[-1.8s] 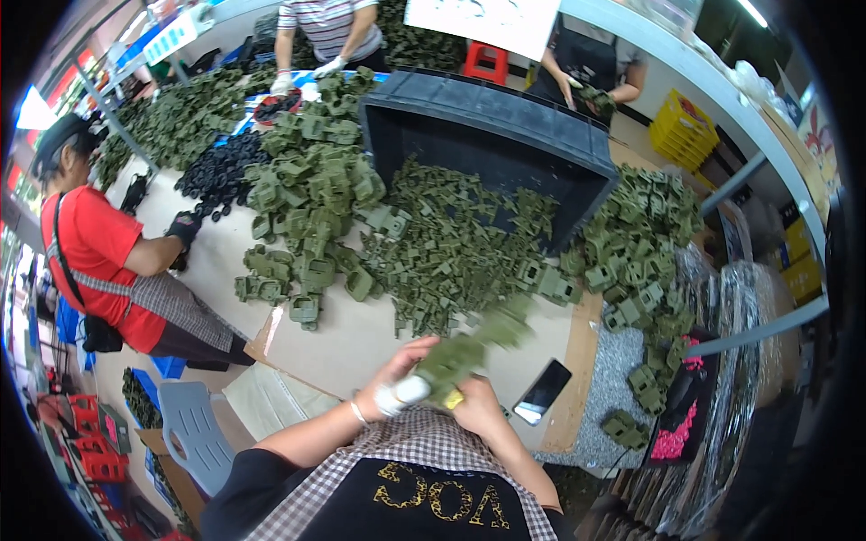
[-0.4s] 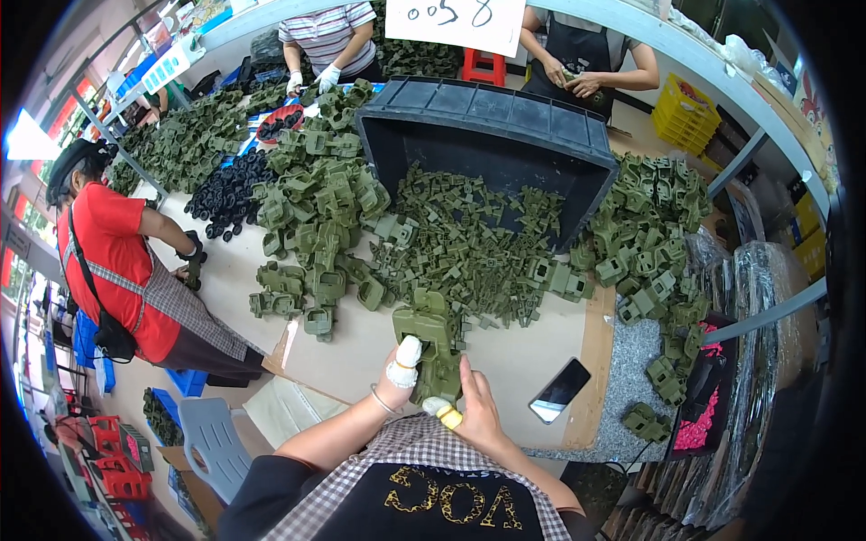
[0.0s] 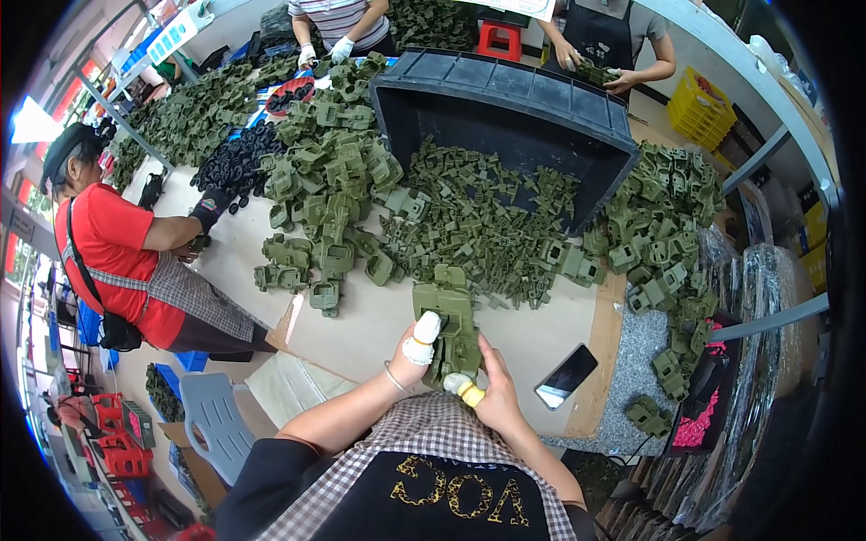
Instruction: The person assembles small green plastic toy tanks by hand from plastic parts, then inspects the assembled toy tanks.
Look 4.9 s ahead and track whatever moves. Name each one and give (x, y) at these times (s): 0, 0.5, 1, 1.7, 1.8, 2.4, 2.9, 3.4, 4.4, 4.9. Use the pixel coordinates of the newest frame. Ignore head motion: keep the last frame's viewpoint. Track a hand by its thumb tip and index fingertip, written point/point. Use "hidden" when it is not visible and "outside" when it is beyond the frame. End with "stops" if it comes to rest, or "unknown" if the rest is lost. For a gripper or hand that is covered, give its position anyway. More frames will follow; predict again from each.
green plastic toy tank: (447, 325) (448, 324) (446, 319) (455, 388) (433, 397) (435, 402) (429, 404) (434, 403) (438, 404) (440, 396)
left hand: (435, 318)/(449, 309) (438, 320)/(450, 311) (450, 332)/(452, 309) (450, 374)/(462, 350) (455, 388)/(469, 373) (454, 394)/(466, 387) (454, 396)/(465, 392) (457, 395)/(466, 390) (459, 395)/(469, 390) (449, 380)/(463, 367)
right hand: (453, 386)/(481, 335) (457, 383)/(486, 331) (460, 376)/(487, 325) (479, 394)/(476, 361) (476, 403)/(470, 370) (470, 401)/(478, 380) (469, 410)/(476, 385) (472, 406)/(481, 380) (480, 406)/(486, 380) (483, 398)/(482, 375)

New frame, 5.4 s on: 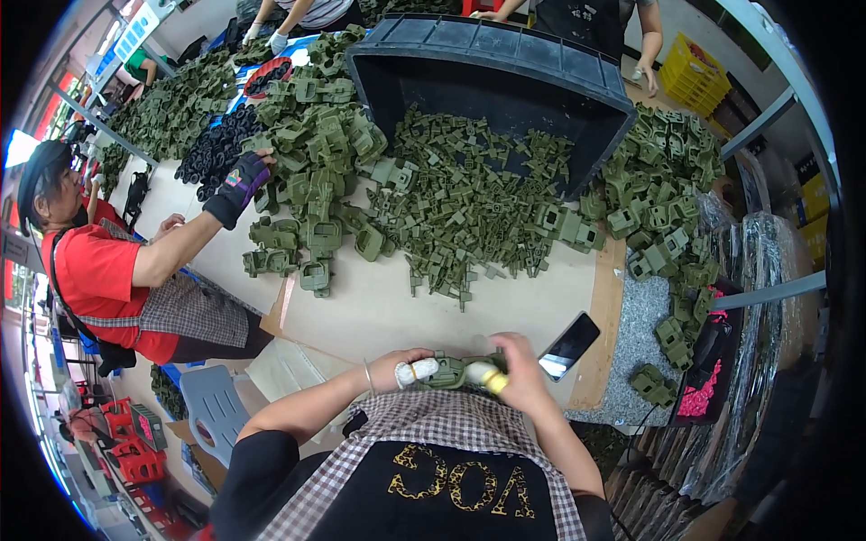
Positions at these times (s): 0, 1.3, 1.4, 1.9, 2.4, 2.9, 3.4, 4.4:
green plastic toy tank: (651, 385) (651, 385) (651, 385) (656, 383) (494, 344) (465, 343) (386, 291) (398, 330)
green toy tank half shell: hidden hidden hidden hidden hidden hidden (545, 343) (497, 357)
left hand: (426, 377)/(433, 355) (266, 228)/(260, 224) (279, 223)/(271, 215) (262, 223)/(251, 217) (473, 358)/(492, 302) (466, 328)/(474, 306) (376, 268)/(390, 263) (385, 287)/(425, 308)
right hand: (481, 371)/(491, 341) (578, 338)/(589, 327) (610, 349)/(623, 346) (635, 377)/(655, 392) (531, 338)/(520, 322) (484, 342)/(505, 302) (537, 328)/(550, 308) (493, 311)/(486, 296)

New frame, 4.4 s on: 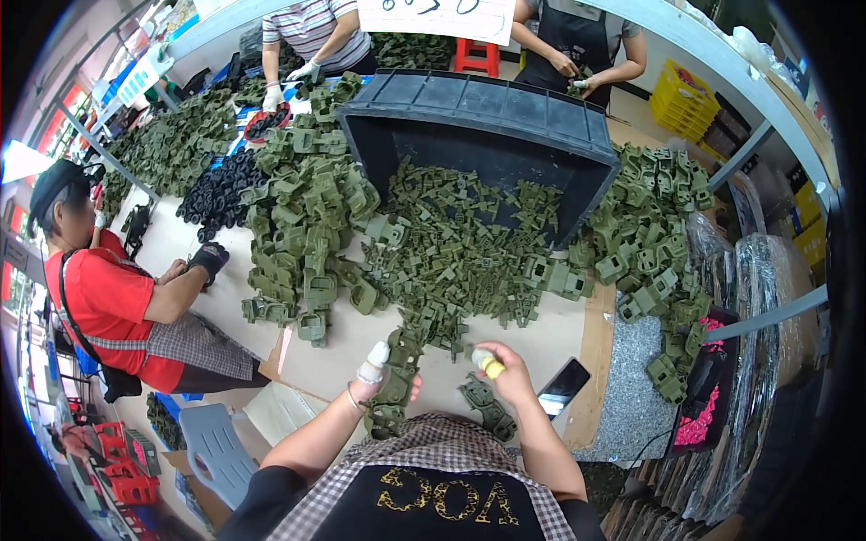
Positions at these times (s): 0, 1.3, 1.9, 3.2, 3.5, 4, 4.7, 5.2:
green plastic toy tank: (392, 383) (443, 441) (436, 446) (473, 363) (487, 404) (491, 417) (499, 421) (451, 373)
left hand: (379, 344)/(418, 362) (453, 429)/(464, 385) (458, 436)/(465, 422) (436, 396)/(436, 364) (460, 434)/(449, 374) (470, 435)/(458, 383) (473, 435)/(464, 388) (432, 403)/(436, 355)
right hand: (483, 363)/(477, 349) (489, 419)/(488, 398) (478, 423)/(473, 412) (449, 400)/(452, 378) (441, 420)/(454, 381) (442, 427)/(461, 386) (448, 412)/(457, 382) (451, 410)/(455, 389)

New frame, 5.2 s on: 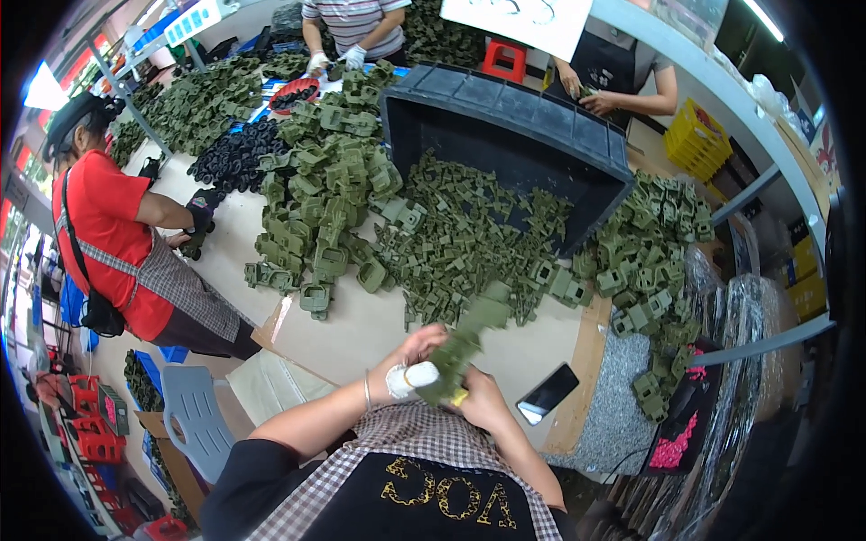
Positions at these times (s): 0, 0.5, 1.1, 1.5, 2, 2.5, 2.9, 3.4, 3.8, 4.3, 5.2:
green plastic toy tank: (463, 344) (383, 318) (428, 334) (435, 333) (439, 329) (437, 332) (441, 333) (425, 337) (442, 365) (425, 411) (454, 404)
left hand: (437, 375)/(445, 329) (363, 311)/(392, 306) (405, 330)/(434, 314) (425, 328)/(434, 320) (432, 335)/(435, 321) (430, 335)/(431, 323) (438, 338)/(434, 318) (436, 341)/(448, 325) (415, 412)/(430, 405) (443, 407)/(455, 397) (420, 404)/(433, 385)
right hand: (448, 390)/(454, 371) (478, 425)/(497, 396) (436, 396)/(472, 347) (442, 390)/(468, 346) (441, 388)/(469, 348) (437, 385)/(462, 348) (436, 385)/(463, 348) (453, 390)/(496, 345) (472, 390)/(479, 360) (456, 425)/(465, 392) (437, 412)/(445, 382)

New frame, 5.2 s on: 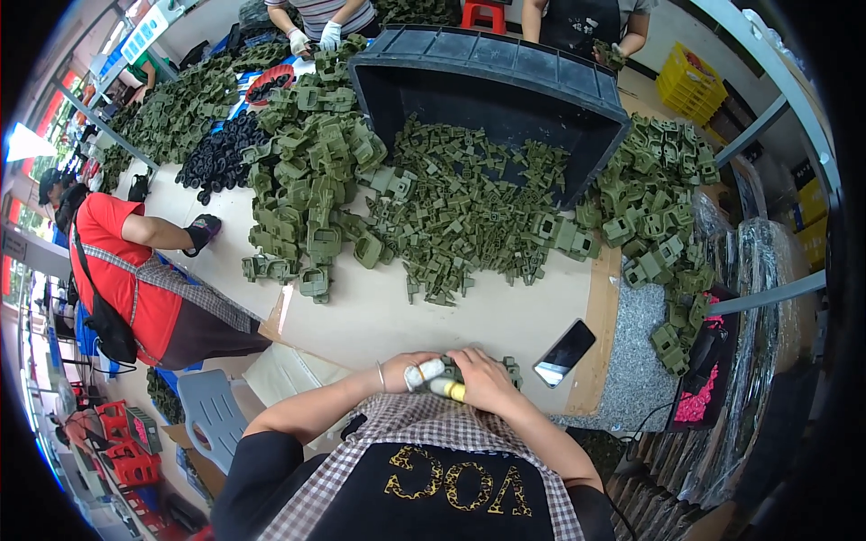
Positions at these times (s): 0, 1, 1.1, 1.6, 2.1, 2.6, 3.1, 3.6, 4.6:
green plastic toy tank: (467, 375) (384, 236) (314, 215) hidden hidden hidden hidden hidden hidden
green plastic toy tank: (566, 235) (566, 235) (566, 235) (566, 235) (538, 269) (451, 347) (383, 307) (409, 341) (432, 360)
green toy tank half shell: hidden hidden hidden hidden hidden hidden (499, 349) (495, 322) (495, 322)
left hand: (432, 379)/(444, 358) (349, 282)/(348, 274) (301, 245)/(305, 239) (306, 216)/(289, 209) (386, 286)/(387, 267) (449, 315)/(456, 298) (368, 266)/(393, 265) (399, 290)/(433, 304) (445, 371)/(449, 312)
right hand: (450, 385)/(454, 353) (510, 328)/(533, 296) (526, 327)/(539, 302) (573, 264)/(589, 245) (552, 265)/(540, 258) (482, 337)/(481, 311) (495, 321)/(508, 311) (504, 272)/(498, 272) (471, 353)/(468, 337)

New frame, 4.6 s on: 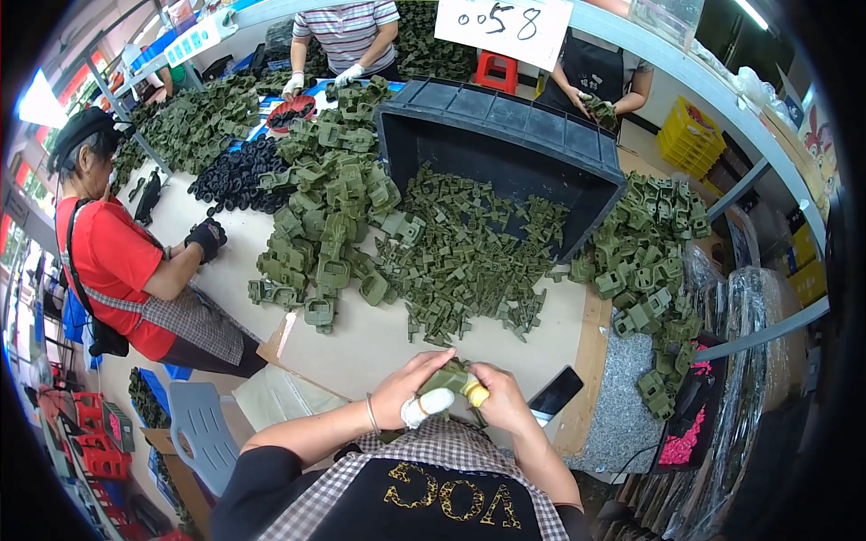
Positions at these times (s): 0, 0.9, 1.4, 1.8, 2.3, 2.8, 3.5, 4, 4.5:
green plastic toy tank: (433, 392) (432, 389) (416, 345) (424, 338) (494, 348) (522, 361) (494, 342) (393, 334) (430, 347)
green toy tank half shell: (498, 355) (498, 355) (498, 355) (498, 355) (498, 355) (498, 355) (498, 355) (473, 384) hidden
left hand: (443, 403)/(452, 350) (441, 385)/(454, 371) (402, 354)/(416, 363) (398, 339)/(426, 354) (451, 399)/(449, 343) (468, 401)/(453, 363) (451, 394)/(447, 358) (372, 324)/(402, 315) (408, 325)/(426, 313)
right hand: (467, 389)/(466, 375) (472, 384)/(469, 374) (515, 341)/(525, 337) (465, 392)/(459, 387) (458, 393)/(460, 377) (479, 380)/(483, 369) (477, 380)/(473, 372) (474, 416)/(494, 389) (449, 398)/(490, 349)

